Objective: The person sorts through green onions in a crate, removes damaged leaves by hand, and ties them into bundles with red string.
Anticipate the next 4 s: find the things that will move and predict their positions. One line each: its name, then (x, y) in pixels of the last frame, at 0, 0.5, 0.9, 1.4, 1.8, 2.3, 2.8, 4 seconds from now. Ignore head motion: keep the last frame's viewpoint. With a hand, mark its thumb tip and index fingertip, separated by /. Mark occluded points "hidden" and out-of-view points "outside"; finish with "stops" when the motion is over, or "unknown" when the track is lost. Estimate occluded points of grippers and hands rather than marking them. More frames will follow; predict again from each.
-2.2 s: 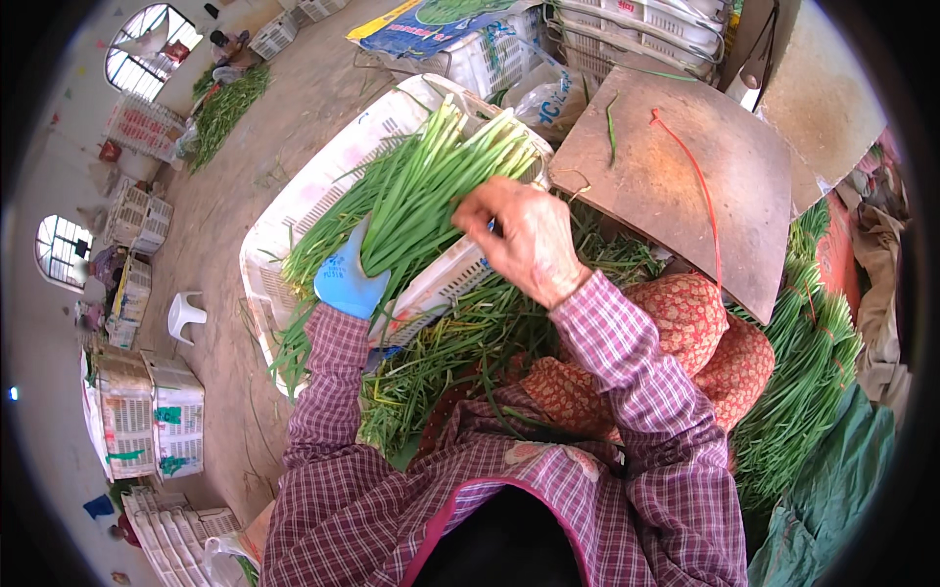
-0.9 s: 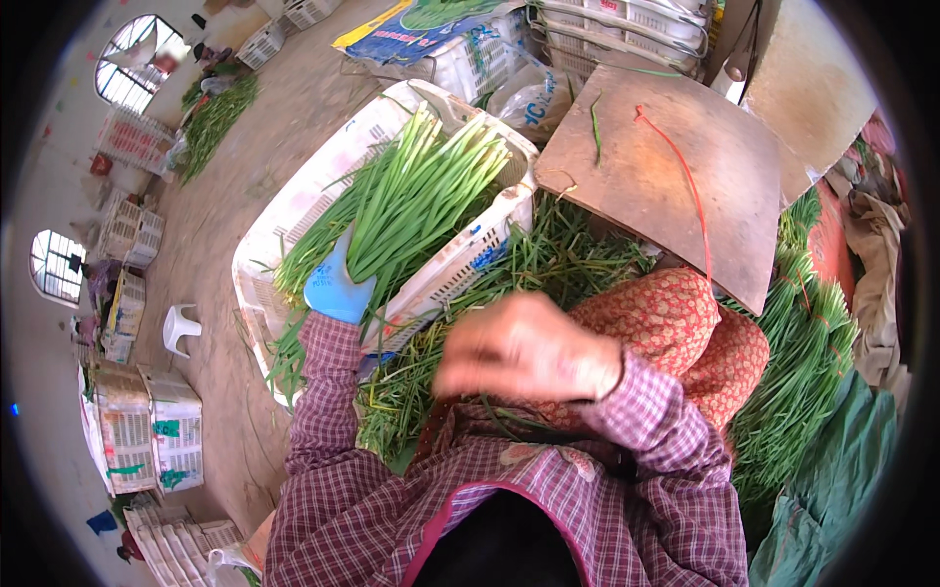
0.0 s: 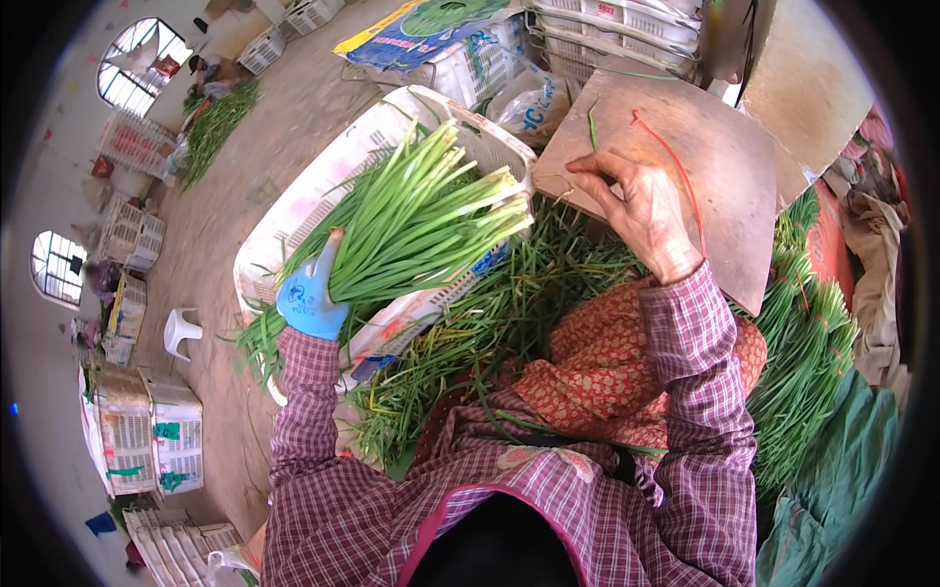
bunch of green onions: (399, 232) (404, 237) (419, 242) (421, 259) (413, 263) (369, 231) (418, 239) (444, 264)
left hand: (334, 288)/(337, 230) (344, 284)/(359, 225) (350, 284)/(379, 222) (345, 282)/(385, 229) (347, 295)/(364, 237) (374, 304)/(386, 269) (415, 326)/(415, 274) (419, 346)/(426, 293)
right hand: (579, 186)/(580, 171) (500, 240)/(519, 232) (528, 237)/(528, 230) (527, 206)/(526, 183) (580, 153)/(579, 149) (561, 196)/(558, 179) (514, 128)/(523, 109) (525, 130)/(523, 122)

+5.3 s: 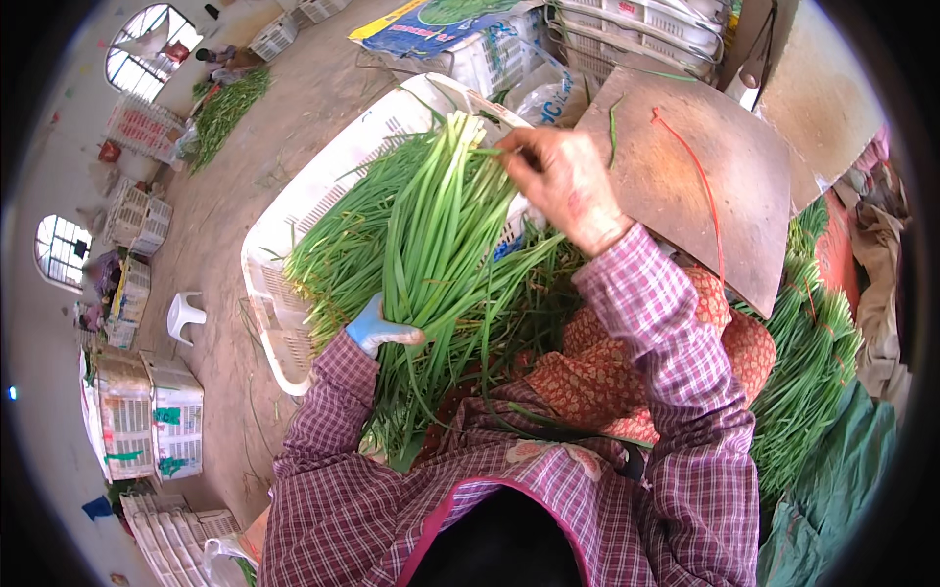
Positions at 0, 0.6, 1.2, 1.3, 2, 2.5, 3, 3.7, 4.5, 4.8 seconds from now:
bunch of green onions: (436, 264) (372, 256) (439, 245) (449, 248) (459, 253) (473, 265) (474, 262) (460, 254) (461, 213) (476, 231)
left hand: (418, 338)/(423, 286) (369, 322)/(395, 292) (434, 324)/(454, 293) (443, 324)/(457, 292) (443, 329)/(454, 287) (449, 337)/(489, 303) (453, 327)/(480, 308) (452, 320)/(469, 287) (440, 298)/(489, 281) (459, 321)/(509, 265)
right hand: (508, 158)/(506, 155) (619, 202)/(630, 163) (587, 119)/(605, 91) (526, 141)/(535, 118) (528, 155)/(533, 149) (521, 127)/(505, 146) (634, 188)/(629, 164) (483, 293)/(489, 289) (573, 146)/(554, 137) (572, 151)/(566, 148)

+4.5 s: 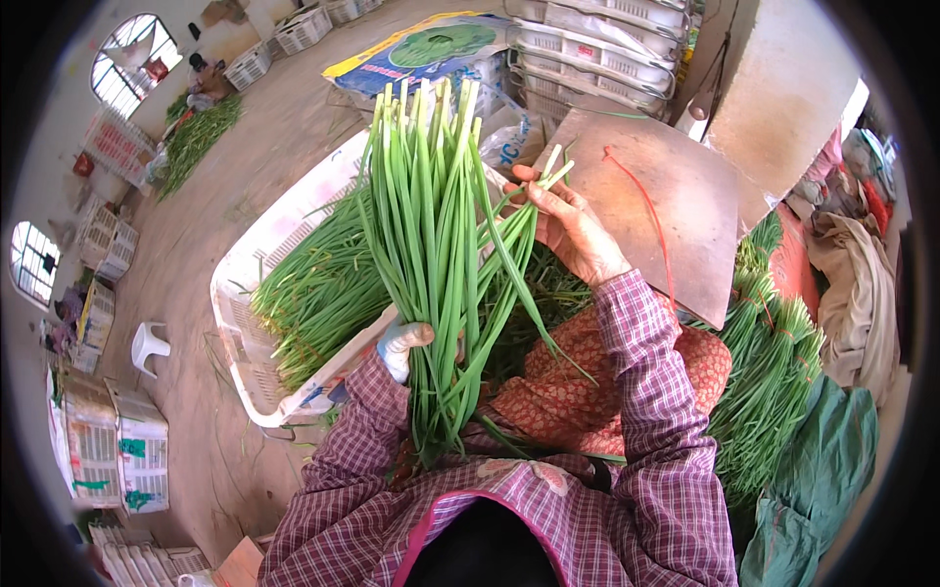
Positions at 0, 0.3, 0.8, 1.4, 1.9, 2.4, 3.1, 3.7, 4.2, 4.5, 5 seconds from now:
bunch of green onions: (429, 249) (444, 265) (441, 276) (383, 290) (390, 296) (397, 293) (353, 311) (360, 297) (362, 296) (367, 294) (364, 304)
left hand: (410, 328)/(455, 313) (430, 349)/(474, 297) (417, 367)/(461, 357) (363, 385)/(395, 377) (366, 393)/(397, 387) (368, 389)/(403, 382) (337, 400)/(368, 386) (354, 388)/(394, 366) (360, 377)/(402, 352) (349, 389)/(399, 355) (339, 395)/(379, 370)
right hand: (533, 186)/(515, 178) (532, 191)/(527, 188) (566, 147)/(556, 148) (524, 178)/(529, 166) (480, 221)/(483, 212) (471, 232)/(473, 220) (655, 191)/(660, 183) (429, 253)/(443, 228) (419, 256)/(429, 240) (437, 243)/(444, 227) (588, 172)/(602, 177)

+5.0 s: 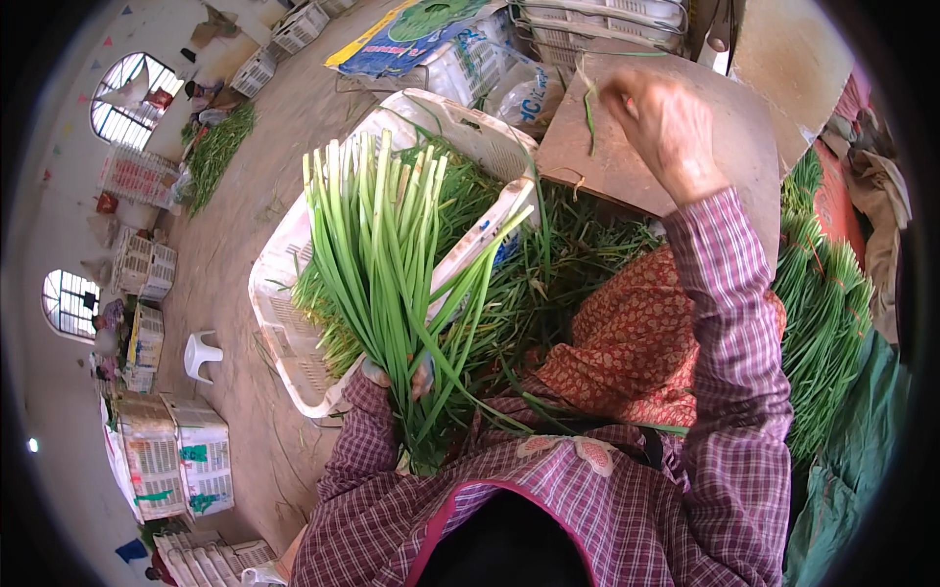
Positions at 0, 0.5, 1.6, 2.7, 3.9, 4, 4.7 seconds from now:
bunch of green onions: (389, 286) (500, 209) (531, 254) (445, 282) (294, 258) (292, 256) (475, 273)
left hand: (375, 380)/(411, 352) (512, 285)/(546, 264) (463, 131)/(474, 103) (296, 164)/(319, 111) (153, 215)/(154, 189) (154, 213)/(157, 183) (363, 182)/(418, 121)
right hand: (602, 116)/(620, 119) (597, 131)/(539, 138) (491, 177)/(488, 127) (494, 201)/(496, 182) (534, 192)/(542, 171) (528, 168)/(536, 151) (393, 164)/(419, 114)

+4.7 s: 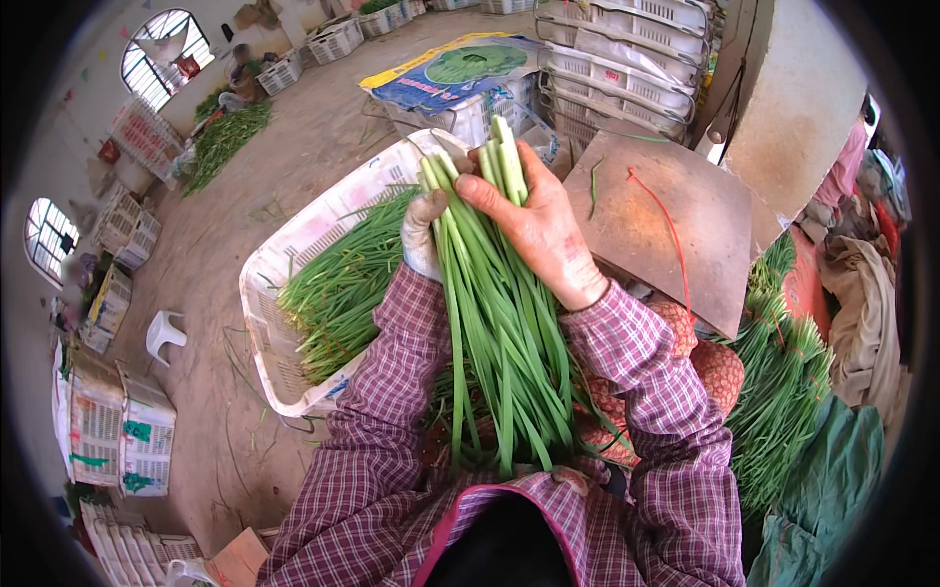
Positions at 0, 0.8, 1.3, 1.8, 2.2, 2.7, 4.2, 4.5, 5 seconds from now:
bunch of green onions: (496, 293) (499, 293) (357, 180) (388, 172) (425, 249) (447, 281) (369, 236) (362, 240) (365, 251)
left hand: (417, 194)/(472, 156) (439, 148)/(471, 122) (200, 93)/(213, 65) (243, 102)/(259, 35) (281, 162)/(293, 101) (336, 209)/(346, 149) (201, 185)/(205, 153) (184, 180)/(191, 145) (179, 176)/(185, 142)
right hand: (459, 184)/(480, 150) (463, 187)/(447, 101) (562, 335)/(555, 322) (567, 246)/(561, 235) (515, 216)/(503, 208) (522, 258)/(514, 245) (606, 303)/(612, 296) (563, 246)/(569, 242) (560, 249)/(562, 247)

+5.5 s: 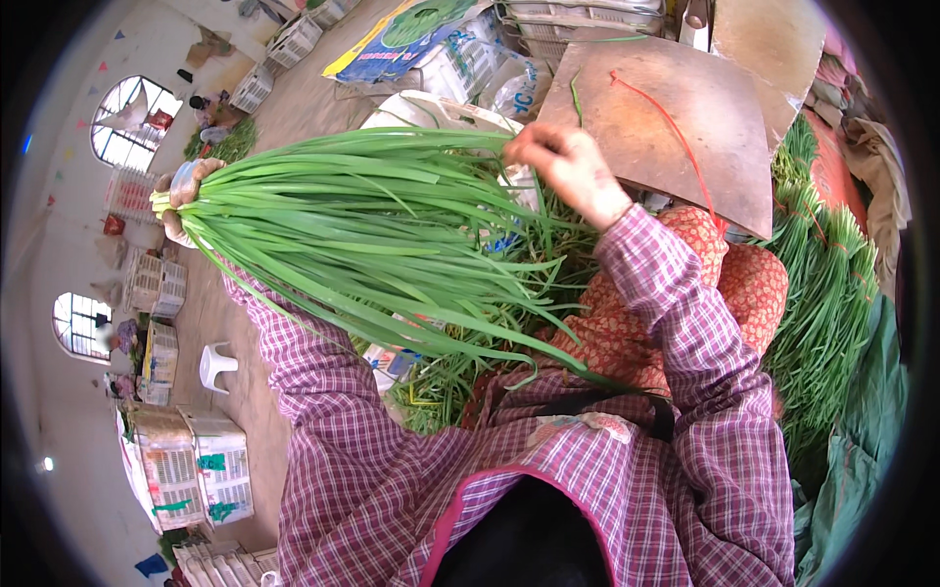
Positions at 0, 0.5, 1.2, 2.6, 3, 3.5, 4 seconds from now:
bunch of green onions: (360, 227) (367, 171) outside (733, 125) (700, 125) (690, 126) (679, 125)
left hand: (163, 218)/(161, 188) (199, 132)/(205, 130) unknown
right hand: (513, 153)/(514, 155) (553, 141)/(570, 74) unknown

